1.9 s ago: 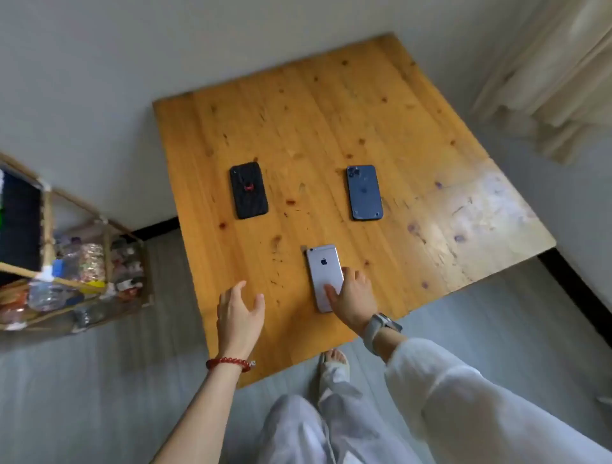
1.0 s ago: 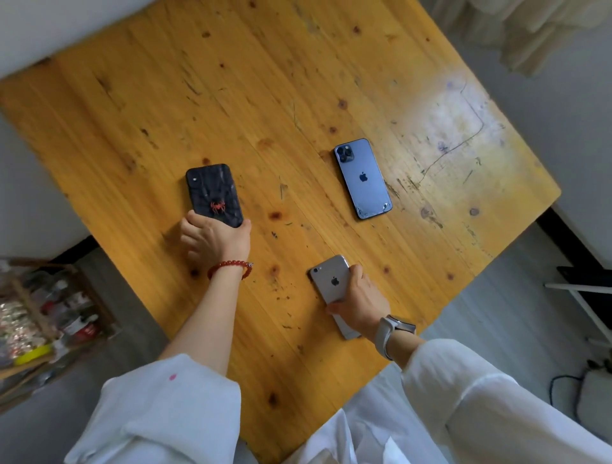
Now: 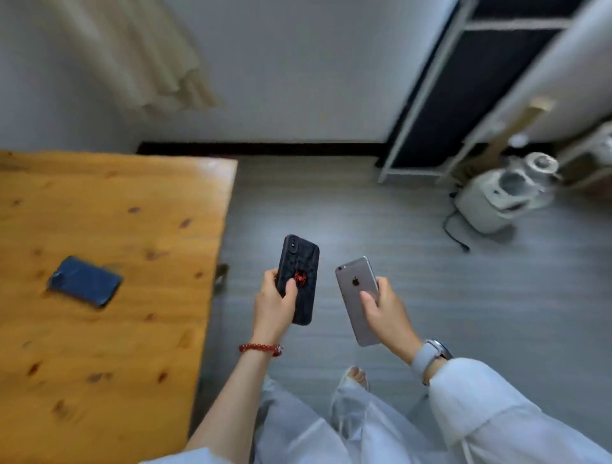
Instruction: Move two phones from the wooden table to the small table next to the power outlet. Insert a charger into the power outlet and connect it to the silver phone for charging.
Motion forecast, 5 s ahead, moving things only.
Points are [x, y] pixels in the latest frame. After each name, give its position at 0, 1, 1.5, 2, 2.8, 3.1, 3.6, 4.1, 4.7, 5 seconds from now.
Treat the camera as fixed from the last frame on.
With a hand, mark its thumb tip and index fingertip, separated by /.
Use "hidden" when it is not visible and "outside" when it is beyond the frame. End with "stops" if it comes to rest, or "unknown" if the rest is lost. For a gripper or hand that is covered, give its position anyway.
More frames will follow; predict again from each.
black phone with red spider emblem: [297, 279] outside outside outside outside outside outside outside outside outside
silver iPhone: [361, 300] outside outside outside outside outside outside outside stops
left hand: [291, 278]/[287, 274] outside outside outside outside outside outside outside outside outside
right hand: [363, 292]/[367, 288] outside outside outside outside outside outside outside outside outside

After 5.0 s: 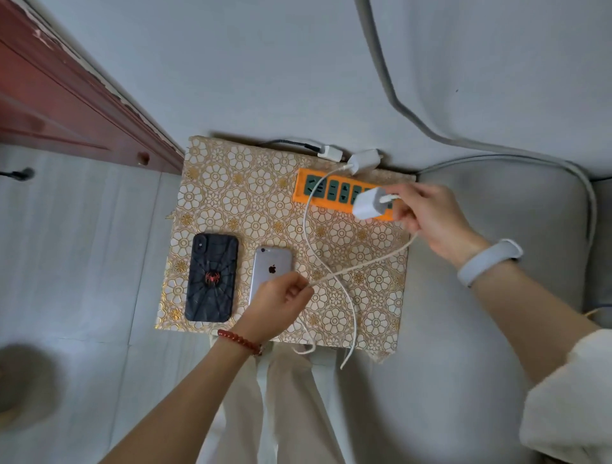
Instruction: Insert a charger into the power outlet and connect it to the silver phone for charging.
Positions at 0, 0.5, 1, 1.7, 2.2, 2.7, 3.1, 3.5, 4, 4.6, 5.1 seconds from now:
silver iPhone: [269, 276] [269, 276] [269, 276] [269, 276] [269, 276] [269, 276] [269, 276] [269, 276] [269, 276] [269, 276] [270, 307]
white charger with white cable: [369, 204] [391, 203] [391, 203] [374, 195] [373, 194] [376, 197] [378, 207] [369, 213] [367, 216] [372, 201] [373, 197]
left hand: [313, 287]/[311, 293] [316, 276]/[317, 281] [311, 268]/[313, 269] [295, 267]/[299, 269] [296, 263]/[299, 266] [290, 251]/[299, 259] [307, 351]/[324, 359] [126, 305]/[144, 306] [204, 403]/[231, 392] [229, 330]/[235, 314] [261, 312]/[267, 308]
right hand: [396, 186]/[381, 190] [419, 187]/[404, 190] [411, 198]/[410, 196] [380, 188]/[384, 188] [382, 186]/[384, 188] [304, 363]/[290, 360] [351, 273]/[335, 277] [284, 429]/[286, 463] [362, 369]/[362, 363] [298, 328]/[294, 324] [300, 312]/[296, 308]

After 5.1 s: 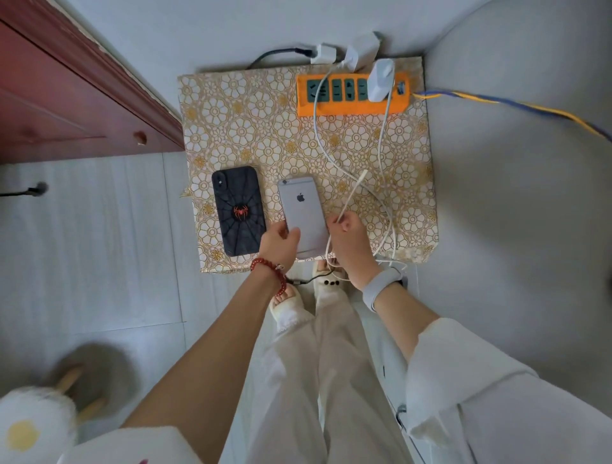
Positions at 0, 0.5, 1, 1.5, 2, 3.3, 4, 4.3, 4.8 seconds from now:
silver iPhone: [303, 216] [276, 203] [259, 195] [268, 191] [271, 190] [276, 194] [318, 208] stops
left hand: [295, 230]/[300, 228] [270, 219]/[275, 210] [256, 211]/[261, 200] [263, 209]/[268, 199] [267, 207]/[271, 195] [275, 215]/[279, 203] [308, 225]/[305, 216] [300, 220]/[290, 215] [323, 110]/[325, 112]
right hand: [333, 220]/[328, 219] [335, 260]/[318, 252] [300, 256]/[295, 285] [299, 252]/[302, 281] [303, 249]/[307, 279] [305, 247]/[311, 276] [381, 194]/[374, 191] [399, 146]/[395, 125] [424, 78]/[415, 56]

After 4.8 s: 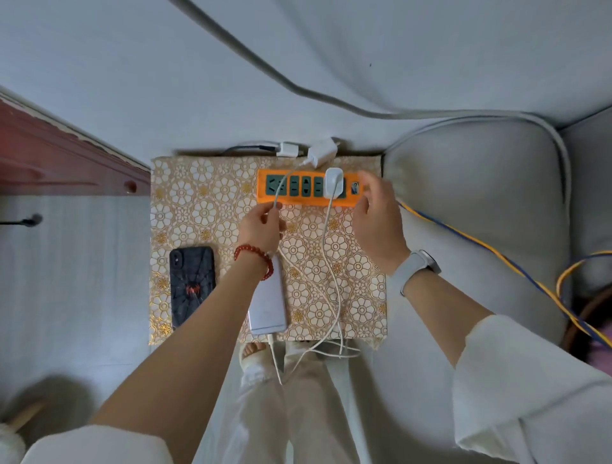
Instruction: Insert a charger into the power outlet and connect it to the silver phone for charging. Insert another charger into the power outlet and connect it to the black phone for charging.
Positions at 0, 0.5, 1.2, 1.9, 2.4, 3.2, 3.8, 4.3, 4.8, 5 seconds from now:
white charger with long white cable: [322, 152] [278, 221] [306, 168] [310, 176] [305, 181] [294, 182] [277, 198] [252, 213] [230, 231] [234, 229]
left hand: [274, 208]/[280, 206] [253, 223]/[272, 218] [235, 266]/[242, 269] [218, 222]/[225, 222] [207, 223]/[217, 224] [217, 231]/[225, 233] [240, 342]/[255, 338] [42, 330]/[54, 329] [143, 407]/[150, 424] [62, 375]/[69, 392]
right hand: [364, 194]/[359, 171] [273, 203]/[265, 175] [309, 163]/[308, 162] [318, 169]/[316, 168] [306, 178]/[312, 171] [295, 251]/[291, 226] [245, 286]/[231, 293] [229, 405]/[225, 428] [156, 341]/[139, 343] [165, 417]/[164, 441]

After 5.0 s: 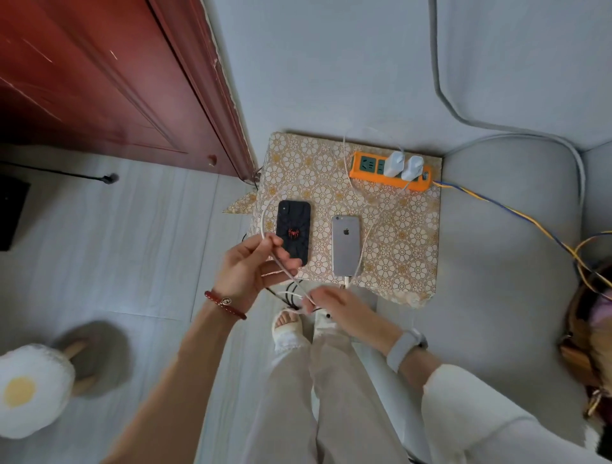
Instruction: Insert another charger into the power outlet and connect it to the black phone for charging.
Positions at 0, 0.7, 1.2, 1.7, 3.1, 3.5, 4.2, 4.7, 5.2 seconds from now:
black phone with red spider emblem: [294, 232] [294, 232] [294, 232] [294, 232] [292, 229] [294, 238] [315, 226] [310, 242] [328, 248]
left hand: [271, 240]/[284, 246] [306, 284]/[315, 256] [215, 276]/[229, 267] [311, 313]/[308, 287] [311, 246]/[273, 236] [311, 250]/[284, 251] [335, 221]/[324, 239] [336, 240]/[318, 257] [353, 248]/[333, 264]
right hand: [307, 295]/[304, 311] [320, 280]/[325, 295] [414, 269]/[414, 279] [360, 278]/[363, 273] [350, 256]/[341, 257] [343, 266]/[335, 272] [344, 261]/[336, 264] [340, 268]/[337, 280] [350, 277]/[348, 284]

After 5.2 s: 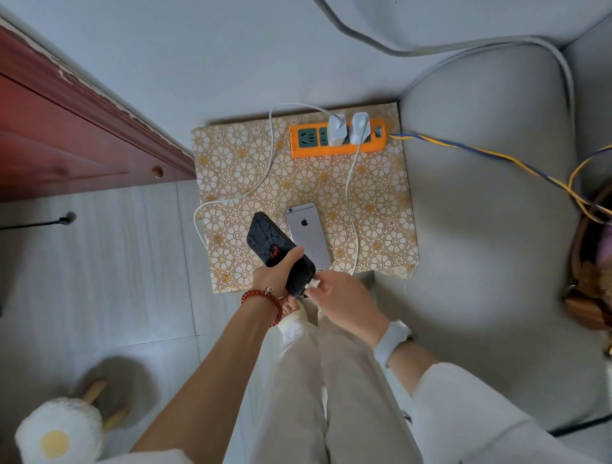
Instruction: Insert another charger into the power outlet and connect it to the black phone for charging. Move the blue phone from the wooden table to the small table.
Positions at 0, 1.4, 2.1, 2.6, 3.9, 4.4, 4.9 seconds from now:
black phone with red spider emblem: [280, 254] [396, 221] [394, 222] [394, 222] hidden hidden hidden
left hand: [304, 249]/[293, 267] [320, 247]/[301, 233] [252, 245]/[256, 249] [323, 316]/[312, 295] outside unknown
right hand: [308, 284]/[308, 291] [390, 250]/[374, 225] [323, 223]/[309, 213] [342, 283]/[326, 273] outside unknown

